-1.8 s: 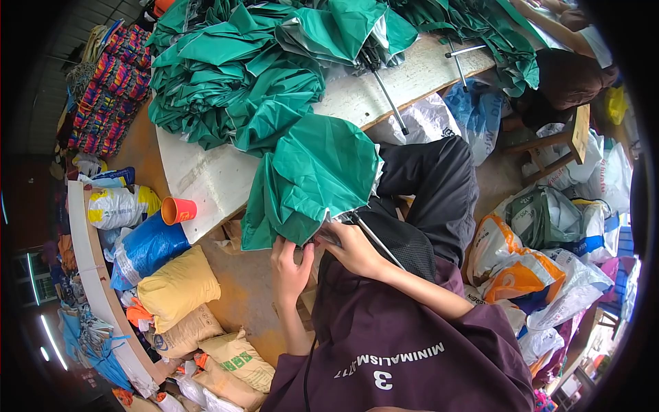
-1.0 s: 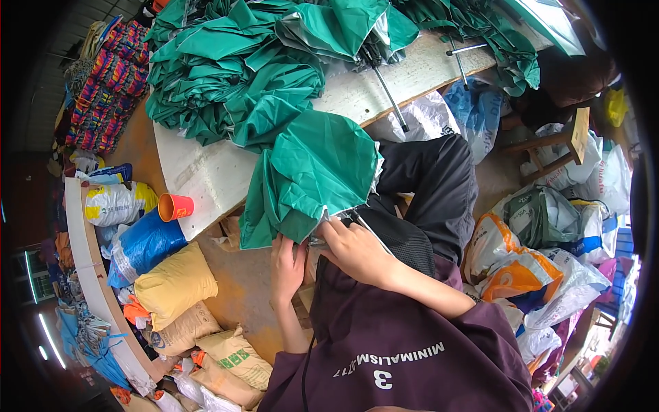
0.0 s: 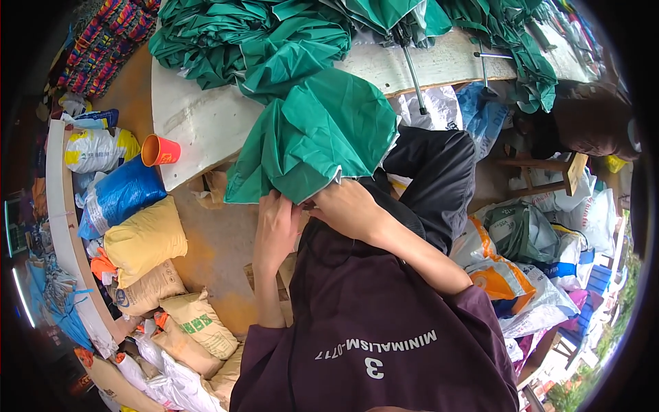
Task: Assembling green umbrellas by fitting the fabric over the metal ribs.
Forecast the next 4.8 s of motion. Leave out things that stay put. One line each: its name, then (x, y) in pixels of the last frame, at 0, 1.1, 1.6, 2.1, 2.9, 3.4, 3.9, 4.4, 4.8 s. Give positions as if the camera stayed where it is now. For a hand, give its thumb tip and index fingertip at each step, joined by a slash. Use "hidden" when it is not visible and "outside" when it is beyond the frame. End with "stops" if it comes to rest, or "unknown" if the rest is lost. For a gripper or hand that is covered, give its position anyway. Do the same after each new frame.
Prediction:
left hand: (297, 206)/(295, 187) (292, 225)/(291, 220) (301, 209)/(293, 201) (333, 201)/(330, 193) (287, 199)/(288, 199) (306, 203)/(304, 203) (313, 208)/(310, 202) (315, 203)/(310, 202) (319, 199)/(313, 195)
right hand: (313, 208)/(315, 200) (308, 195)/(303, 187) (322, 209)/(314, 196) (377, 229)/(376, 215) (387, 224)/(381, 215) (327, 212)/(324, 196) (325, 206)/(326, 194) (320, 198)/(324, 191) (336, 209)/(340, 191)

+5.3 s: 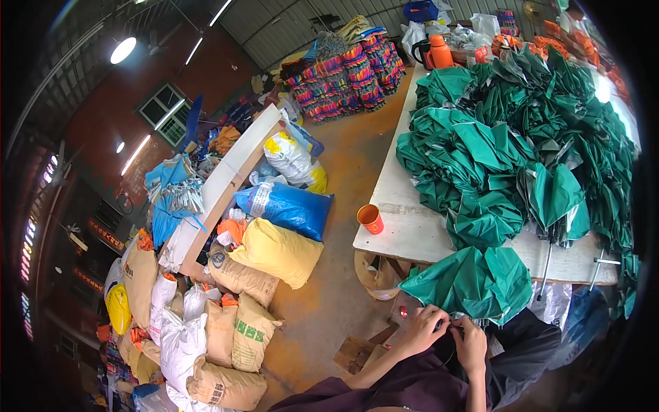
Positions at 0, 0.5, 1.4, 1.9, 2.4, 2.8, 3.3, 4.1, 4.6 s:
green folding umbrella with silver lining and metal shaft: (474, 284) (471, 283) (474, 284) (472, 282) (482, 248) (472, 261) (477, 279) (476, 283) (476, 286)
small metal pliers with blue handles: hidden hidden hidden hidden hidden (467, 357) (462, 363) (466, 344) (468, 330)
left hand: (445, 325)/(444, 319) (436, 335)/(436, 332) (444, 327)/(445, 319) (437, 319)/(439, 314) (450, 316)/(454, 308) (433, 349)/(439, 346) (450, 325)/(456, 322) (431, 320)/(435, 315) (435, 314)/(439, 311)
right hand: (451, 333)/(458, 327) (453, 327)/(456, 317) (449, 335)/(453, 323) (462, 365)/(466, 360) (468, 371)/(479, 351) (467, 360)/(481, 341) (461, 362)/(472, 348) (472, 305)/(467, 287) (459, 329)/(460, 317)

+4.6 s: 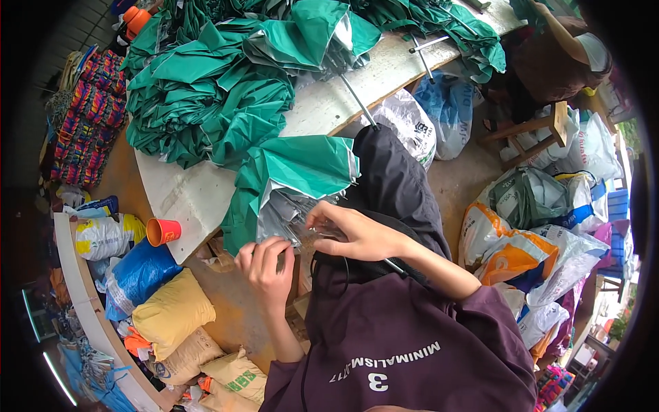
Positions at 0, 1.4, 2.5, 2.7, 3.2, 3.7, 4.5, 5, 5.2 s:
green folding umbrella with silver lining and metal shaft: (290, 188) (292, 190) (287, 188) (288, 189) (291, 187) (291, 189) (285, 191) (302, 184) (304, 184)
small metal pliers with blue handles: (329, 233) (329, 252) hidden hidden hidden hidden (376, 237) (390, 228) (382, 227)
left hand: (287, 248)/(284, 245) (282, 252)/(282, 243) (268, 260)/(270, 247) (266, 266)/(268, 254) (269, 264)/(268, 256) (262, 266)/(262, 259) (279, 277)/(277, 259) (279, 267)/(278, 259) (284, 262)/(279, 260)
right hand: (317, 244)/(308, 231) (313, 263)/(312, 245) (340, 176)/(338, 161) (342, 173)/(338, 157) (349, 175)/(350, 161) (344, 195)/(352, 190) (366, 241)/(363, 227) (380, 232)/(378, 218) (380, 226)/(381, 210)

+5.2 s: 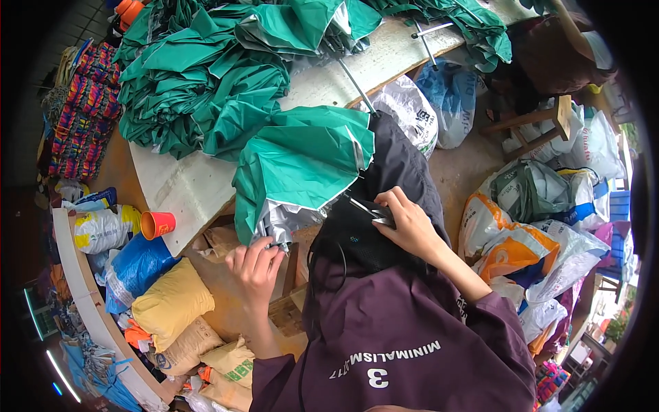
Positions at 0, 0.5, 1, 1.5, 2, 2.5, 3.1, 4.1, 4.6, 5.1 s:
small metal pliers with blue handles: (382, 218) (342, 231) (316, 242) (315, 243) (312, 243) (321, 246) hidden (378, 223) (375, 229) (377, 222)
left hand: (280, 254)/(275, 252) (281, 247)/(277, 251) (289, 249)/(285, 252) (292, 248)/(288, 249) (301, 247)/(295, 244) (290, 247)/(287, 246) (293, 248)/(290, 248) (304, 247)/(297, 241) (316, 225)/(311, 221) (307, 234)/(304, 236)
right hand: (380, 218)/(381, 201) (324, 248)/(313, 238) (306, 249)/(301, 237) (307, 246)/(302, 237) (307, 246)/(302, 234) (315, 256)/(313, 237) (310, 249)/(305, 235) (371, 224)/(373, 210) (365, 230)/(364, 220) (374, 225)/(374, 211)

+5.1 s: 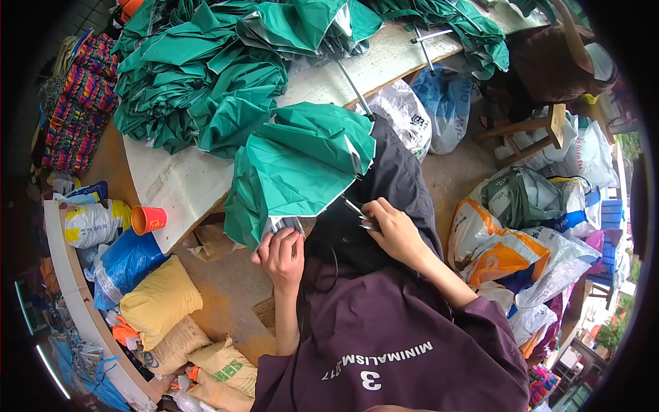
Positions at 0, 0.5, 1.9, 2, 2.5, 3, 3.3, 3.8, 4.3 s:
green folding umbrella with silver lining and metal shaft: (295, 171) (297, 172) (297, 169) (296, 169) (301, 166) (301, 166) (304, 165) stops
small metal pliers with blue handles: (369, 224) (320, 236) (357, 237) (359, 237) (381, 226) (383, 223) (354, 240) (331, 224) (330, 221)
left hand: (298, 235)/(295, 236) (298, 235)/(297, 237) (315, 225)/(311, 222) (320, 221)/(313, 216) (315, 220)/(312, 219) (295, 229)/(293, 226) (301, 229)/(300, 225) stops
right hand: (365, 227)/(366, 213) (319, 242)/(320, 228) (359, 238)/(354, 229) (355, 240)/(350, 231) (364, 233)/(357, 232) (375, 228)/(373, 216) (348, 244)/(345, 228) (320, 229)/(315, 221) (321, 220)/(316, 211)

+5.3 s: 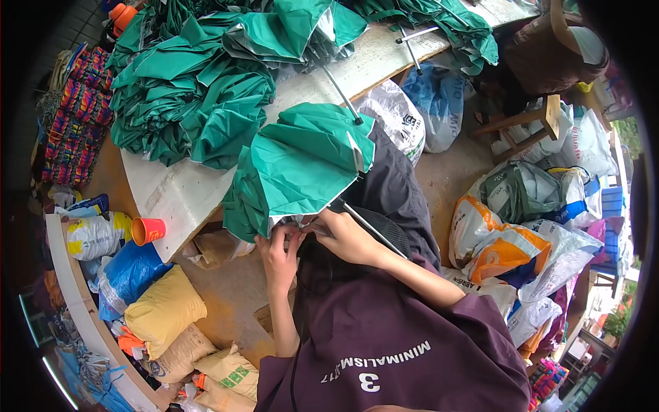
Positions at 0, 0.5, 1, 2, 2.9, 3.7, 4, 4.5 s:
right hand: (316, 236)/(310, 216) (315, 244)/(312, 230) (316, 243)/(309, 235) (314, 241)/(313, 223) (308, 238)/(309, 222) (307, 239)/(308, 223) (306, 239)/(307, 222) (320, 236)/(321, 222)

